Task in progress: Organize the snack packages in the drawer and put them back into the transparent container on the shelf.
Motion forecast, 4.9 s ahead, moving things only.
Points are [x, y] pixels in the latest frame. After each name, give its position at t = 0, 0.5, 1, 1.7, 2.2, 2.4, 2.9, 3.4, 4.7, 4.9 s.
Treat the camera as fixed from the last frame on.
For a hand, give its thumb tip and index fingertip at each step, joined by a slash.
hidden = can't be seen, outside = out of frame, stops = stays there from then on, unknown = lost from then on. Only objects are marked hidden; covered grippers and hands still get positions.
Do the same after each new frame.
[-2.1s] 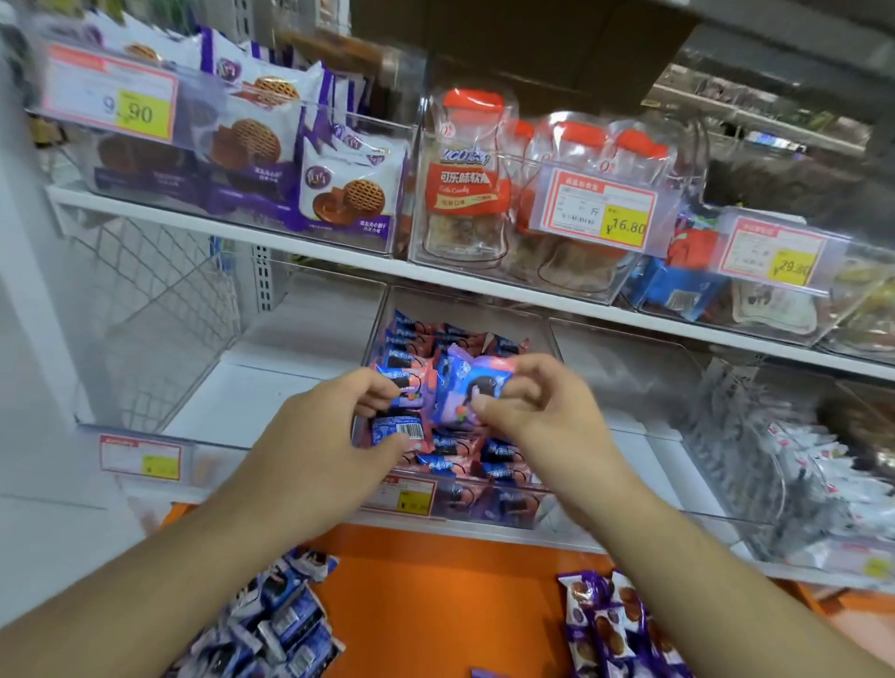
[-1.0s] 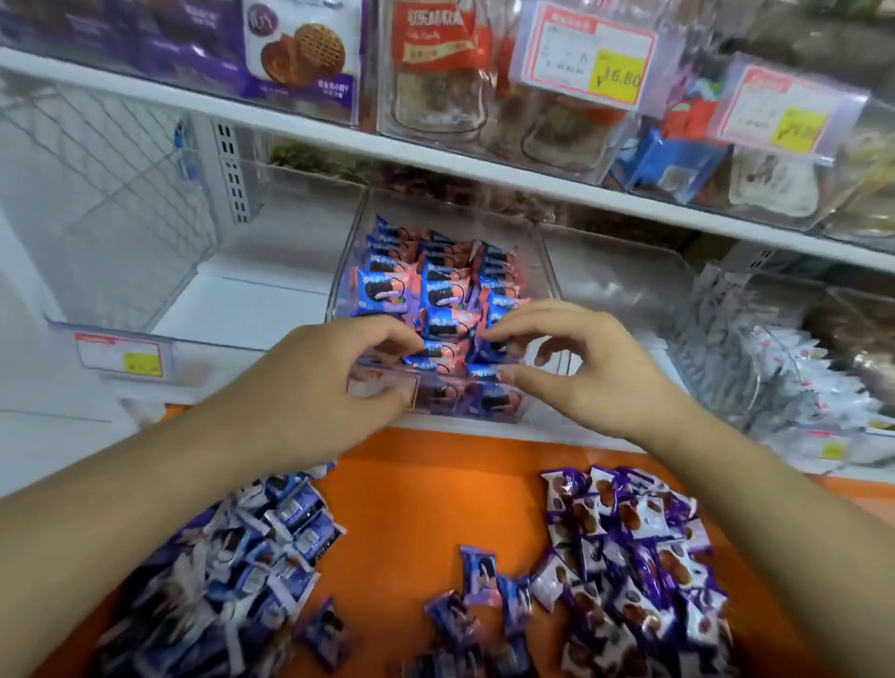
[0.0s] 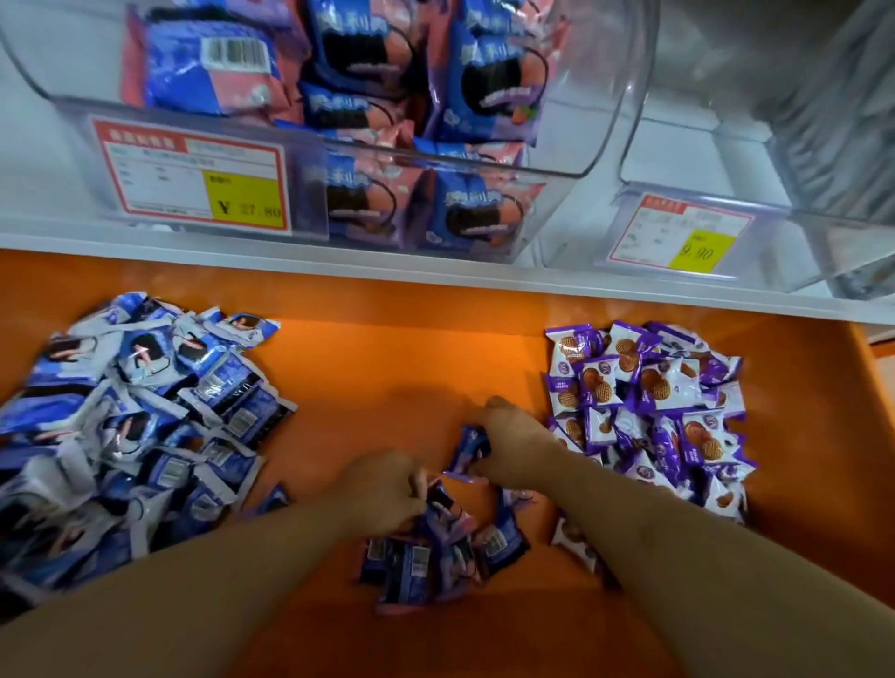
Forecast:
blue and pink Oreo packet: [468, 450] [490, 416] [487, 410] hidden outside [491, 90] [489, 140] stops
blue and pink Oreo packet: [442, 509] [439, 501] [407, 451] hidden hidden hidden outside [503, 33] outside outside
left hand: [422, 506]/[419, 505] [427, 501]/[456, 459] [411, 476]/[404, 435] unknown
right hand: [476, 472]/[466, 432] [496, 438]/[504, 412] [484, 433]/[488, 397] [577, 59]/outside [512, 69]/outside [506, 146]/[509, 62] outside outside outside outside

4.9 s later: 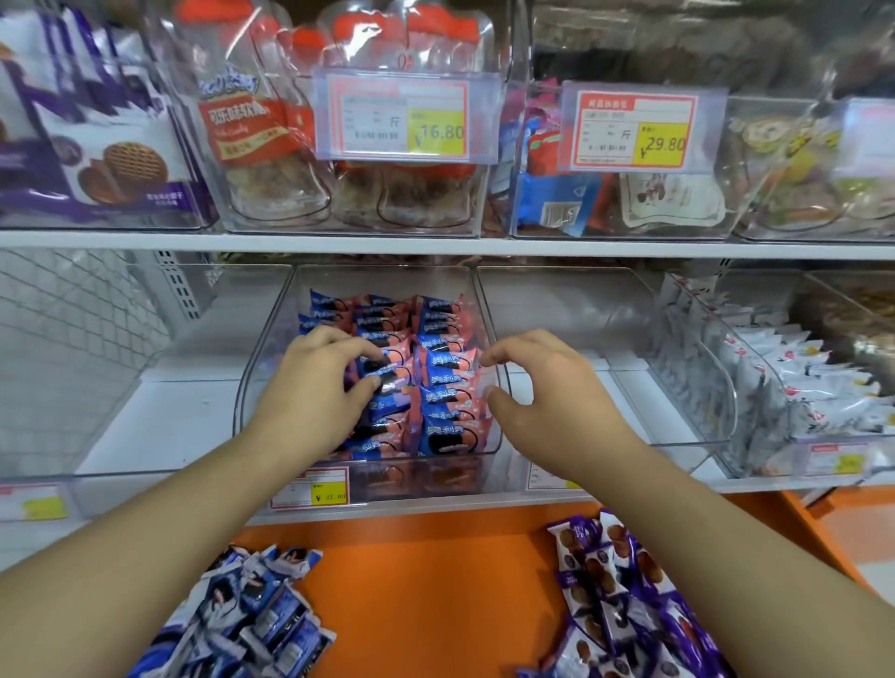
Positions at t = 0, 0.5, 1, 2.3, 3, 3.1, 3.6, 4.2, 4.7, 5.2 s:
blue and pink Oreo packet: outside outside outside [310, 482] [238, 440] [242, 436] [273, 435] [303, 387] [379, 420] hidden
blue and pink Oreo packet: outside outside outside [427, 440] [363, 391] [366, 397] [334, 383] [334, 383] [334, 383] hidden
left hand: [378, 378]/[382, 354] [468, 668]/[468, 634] outside [310, 469]/[305, 474] [249, 438]/[244, 420] [249, 445]/[250, 419] [275, 471]/[278, 404] [277, 419]/[300, 392] [257, 435]/[255, 356] [239, 430]/[240, 350]
right hand: [487, 387]/[480, 358] [512, 635]/[495, 599] outside/[522, 662] [453, 456]/[453, 420] [373, 392]/[370, 371] [377, 401]/[374, 377] [310, 408]/[315, 419] [325, 418]/[321, 371] [391, 424]/[379, 402] [279, 449]/[275, 404]

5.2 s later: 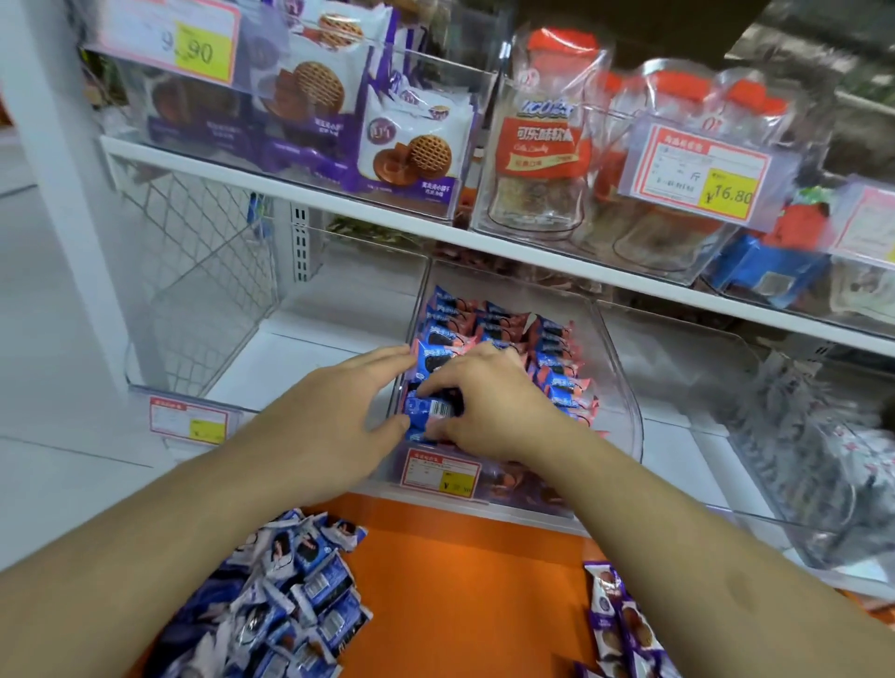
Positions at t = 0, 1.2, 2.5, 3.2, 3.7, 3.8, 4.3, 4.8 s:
blue and pink Oreo packet: hidden outside [490, 673] [527, 482] [436, 413] [409, 395] [415, 389] [442, 410]
blue and pink Oreo packet: hidden hidden outside [578, 488] [533, 446] [546, 433] [505, 418] [504, 429]
blue and pink Oreo packet: [429, 411] [439, 389] [439, 389] hidden hidden hidden hidden hidden
left hand: [411, 406]/[421, 333] [437, 432]/[454, 363] outside/[473, 652] [509, 491]/[531, 484] [438, 398]/[447, 408] [409, 383]/[411, 381] [403, 387]/[403, 373] [428, 417]/[431, 389]
right hand: [417, 431]/[414, 386] [504, 422]/[495, 393] outside/[535, 655] [603, 526]/[606, 457] [563, 476]/[567, 426] [569, 460]/[572, 418] [519, 427]/[522, 398] [499, 424]/[497, 383]

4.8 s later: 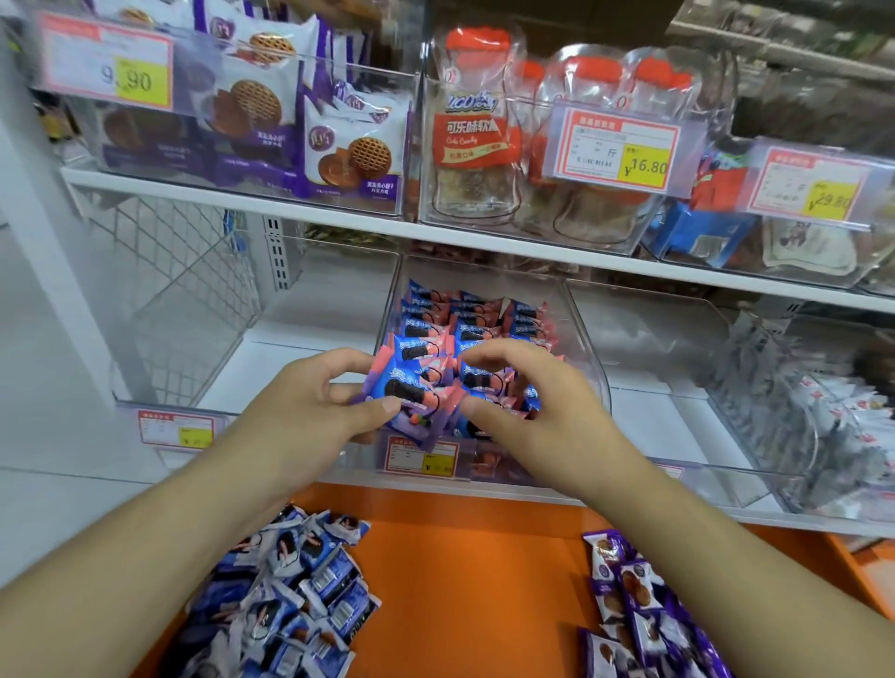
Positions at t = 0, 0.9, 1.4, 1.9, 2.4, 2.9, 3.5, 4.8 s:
blue and pink Oreo packet: outside outside outside outside [454, 570] [458, 475] [388, 402] [387, 391]
blue and pink Oreo packet: outside outside outside outside [518, 588] [528, 499] [465, 428] [454, 400]
left hand: [398, 403]/[400, 376] [377, 408]/[391, 362] outside/[428, 643] outside [466, 607]/[461, 554] [489, 477]/[470, 440] [425, 425]/[416, 372] [388, 403]/[389, 371]
right hand: [465, 402]/[461, 364] [423, 414]/[425, 376] outside outside [522, 601]/[518, 564] [538, 550]/[523, 500] [468, 447]/[454, 366] [432, 411]/[432, 382]

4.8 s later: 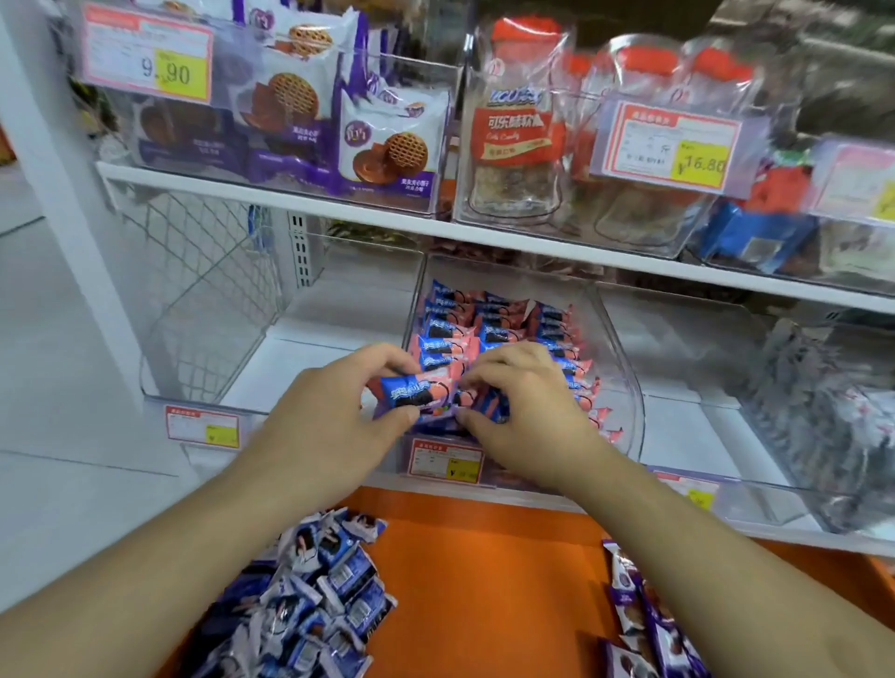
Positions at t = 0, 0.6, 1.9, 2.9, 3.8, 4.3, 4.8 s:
blue and pink Oreo packet: [417, 394] [452, 414] [444, 420] stops
blue and pink Oreo packet: [482, 404] [516, 423] [508, 430] stops
purple and white cookie packet: [626, 663] [626, 663] [626, 663] [626, 663] [626, 663] outside [613, 664]
purple and white cookie packet: hidden hidden hidden hidden hidden [754, 601] [731, 599]
left hand: [416, 406]/[418, 373] [448, 430]/[459, 394] [415, 433]/[442, 394] [440, 401]/[451, 360] [643, 529]/[643, 484] [654, 666]/[648, 613] [631, 673]/[627, 641]
right hand: [459, 415]/[459, 385] [518, 432]/[509, 401] [475, 363]/[464, 369] [513, 377]/[504, 342] [698, 521]/[674, 492] [758, 618]/[743, 571] [755, 631]/[727, 589]

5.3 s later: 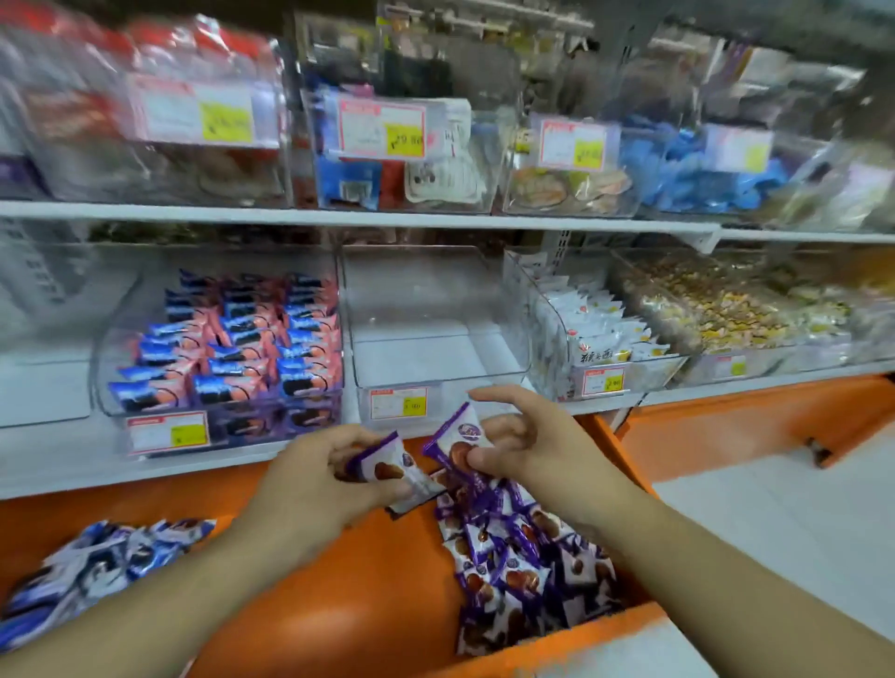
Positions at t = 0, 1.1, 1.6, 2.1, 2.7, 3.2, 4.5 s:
purple and white cookie packet: [393, 472] [320, 374] [381, 318] stops
purple and white cookie packet: [460, 445] [382, 396] [407, 307] [410, 314] [411, 317] [421, 316] [421, 316]
left hand: [413, 493]/[402, 455] [341, 392]/[311, 380] unknown
right hand: [469, 457]/[469, 402] [398, 393]/[386, 372] [402, 309]/[406, 299] [409, 314]/[414, 300] [421, 320]/[405, 312] [513, 453]/[502, 448] [522, 412]/[505, 361]

